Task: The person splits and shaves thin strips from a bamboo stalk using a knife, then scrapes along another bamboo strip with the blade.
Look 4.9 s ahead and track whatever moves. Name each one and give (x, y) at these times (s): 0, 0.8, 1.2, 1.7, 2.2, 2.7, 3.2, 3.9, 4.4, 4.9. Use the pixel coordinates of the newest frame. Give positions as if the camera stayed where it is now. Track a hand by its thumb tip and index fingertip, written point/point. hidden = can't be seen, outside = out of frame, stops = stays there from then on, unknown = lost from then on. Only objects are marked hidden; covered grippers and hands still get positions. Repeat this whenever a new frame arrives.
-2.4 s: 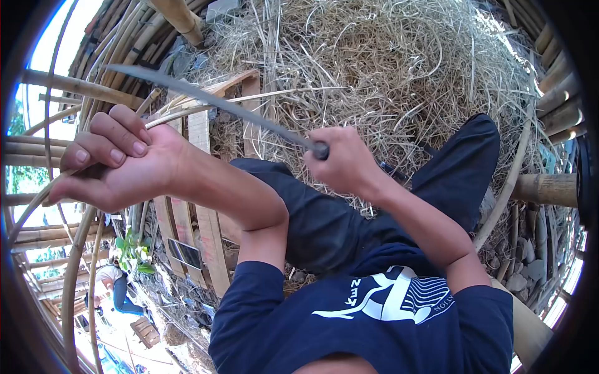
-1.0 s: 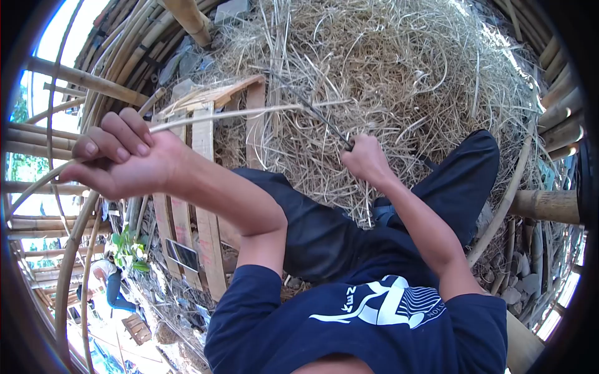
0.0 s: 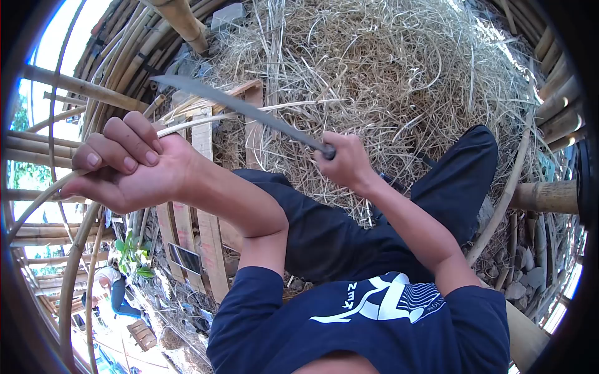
long knife with black handle: (257, 115) (340, 117) (293, 107) (324, 119) (322, 116) (332, 112) (350, 119) (357, 128) (312, 109) (361, 129)
thin tapered bamboo strip: (187, 125) (194, 125) (200, 120) (198, 116) (195, 117) (199, 117) (202, 120) (203, 115) (201, 117) (193, 120)
left hand: (62, 203)/(104, 159) (64, 198)/(101, 159) (60, 212)/(101, 155) (57, 188)/(96, 149) (64, 183)/(96, 149) (63, 188)/(99, 151) (59, 183)/(95, 146) (57, 182)/(96, 150) (55, 186)/(98, 149) (56, 207)/(86, 149)
right hand: (320, 151)/(324, 150) (361, 155)/(368, 151) (330, 149)/(333, 148) (337, 152)/(341, 153) (346, 152)/(350, 155) (355, 151)/(359, 152) (363, 153)/(369, 155) (369, 155)/(375, 158) (344, 145)/(351, 147) (364, 160)/(370, 162)

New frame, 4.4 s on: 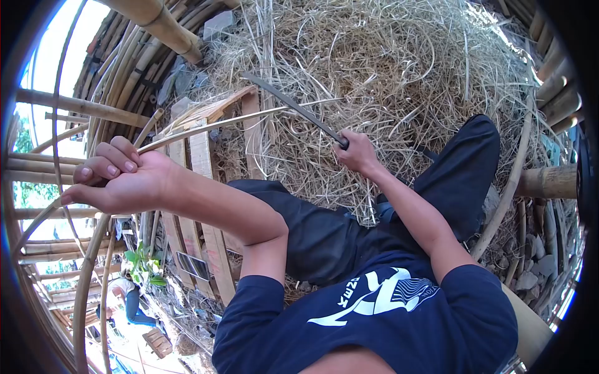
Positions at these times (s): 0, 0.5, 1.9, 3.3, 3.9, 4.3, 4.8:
long knife with black handle: (303, 112) (357, 126) (330, 116) (323, 137) (354, 137) (360, 88) (321, 54)
thin tapered bamboo strip: (183, 136) (174, 140) (179, 173) (187, 171) (156, 107) (167, 117) (151, 128)
left hand: (61, 208)/(94, 175) (64, 225)/(85, 175) (67, 263)/(83, 250) (82, 292)/(95, 287) (73, 243)/(79, 211) (66, 222)/(81, 184) (68, 193)/(97, 149)
right hand: (338, 145)/(346, 146) (363, 158)/(370, 159) (353, 154)/(362, 153) (347, 160)/(356, 158) (378, 165)/(386, 161) (381, 151)/(388, 154) (343, 124)/(353, 133)

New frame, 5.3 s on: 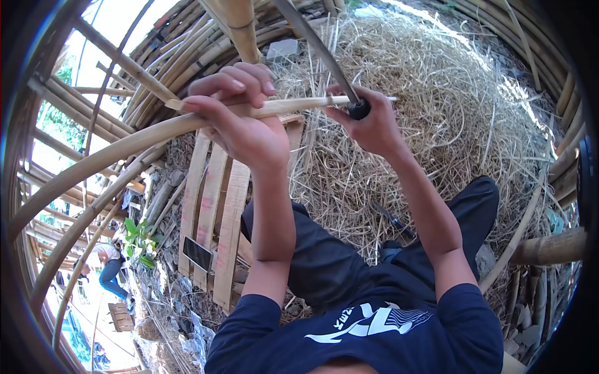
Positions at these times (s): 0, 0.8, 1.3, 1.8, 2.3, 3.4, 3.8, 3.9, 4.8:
long knife with black handle: (328, 59) (285, 45) (261, 63) (248, 71) (281, 30) (324, 65) (369, 65) (363, 65) (388, 87)
thin tapered bamboo strip: (192, 122) (142, 135) (173, 139) (154, 153) (141, 118) (193, 123) (196, 108) (197, 95) (204, 120)
right hand: (329, 112)/(336, 91) (327, 102)/(334, 100) (315, 108)/(318, 102) (297, 121)/(315, 117) (318, 78)/(336, 76) (374, 124)/(384, 132) (391, 125)/(394, 136) (389, 125)/(392, 135) (402, 135)/(406, 141)

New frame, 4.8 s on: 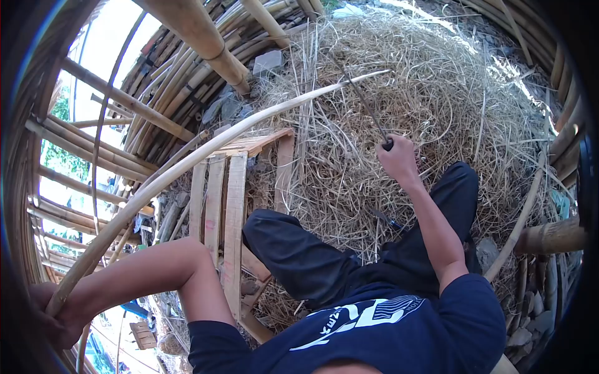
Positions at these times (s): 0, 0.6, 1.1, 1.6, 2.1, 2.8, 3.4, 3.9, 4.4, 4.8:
long knife with black handle: (361, 97) (364, 108) (376, 95) (391, 101) (393, 113) (394, 120) (403, 127) (293, 104) (213, 41) outside
thin tapered bamboo strip: (187, 163) (186, 156) (179, 157) (177, 156) (186, 174) (155, 185) (147, 183) (125, 157) hidden hidden
right hand: (381, 144)/(386, 148) (386, 140)/(392, 144) (387, 142)/(392, 144) (396, 136)/(401, 138) (393, 141)/(398, 139) (402, 155)/(409, 157) (394, 166)/(397, 174) (321, 178)/(342, 185) (240, 91)/(277, 101) outside

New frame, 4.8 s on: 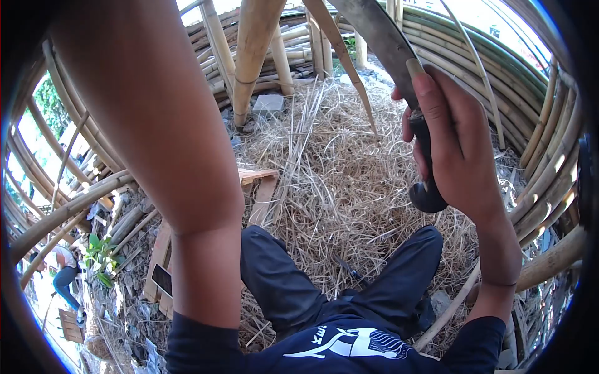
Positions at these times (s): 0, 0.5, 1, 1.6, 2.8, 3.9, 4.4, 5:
long knife with black handle: (400, 64) (421, 89) (373, 132) (318, 141) (338, 164) (337, 181) (333, 179) (350, 185)
thin tapered bamboo strip: hidden hidden hidden hidden (203, 171) (281, 234) (312, 228) (334, 221)
right hand: (415, 83)/(400, 78) (424, 116)/(416, 85) (406, 188)/(408, 174) (363, 200)/(370, 193) (371, 202)/(372, 201) (323, 195)/(325, 201) (319, 209)/(323, 213) (341, 207)/(344, 212)

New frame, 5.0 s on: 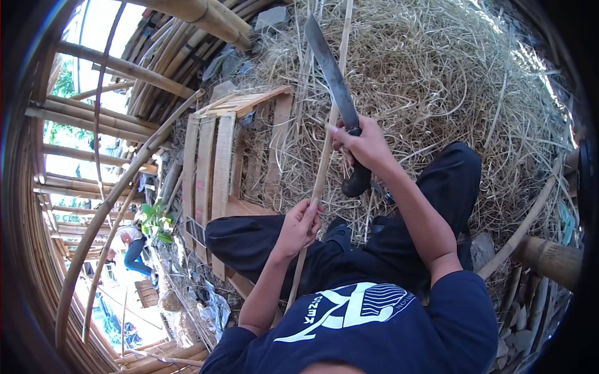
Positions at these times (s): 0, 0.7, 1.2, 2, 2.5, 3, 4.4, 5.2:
long knife with black handle: (342, 98) (353, 137) (355, 129) (342, 148) (339, 161) (338, 165) (350, 150) (350, 157)
thin tapered bamboo strip: (328, 150) (344, 173) (346, 161) (342, 166) (340, 163) (341, 159) (340, 167) (342, 166)
left hand: (315, 205)/(322, 211) (342, 191)/(345, 201) (343, 183)/(348, 193) (339, 184)/(339, 189) stops
right hand: (332, 131)/(340, 136) (382, 170)/(390, 171) (383, 164)/(392, 164) (380, 169)/(384, 167) (383, 170)/(388, 168) (385, 175)/(389, 171) (393, 157)/(397, 155) (393, 154)/(396, 151)

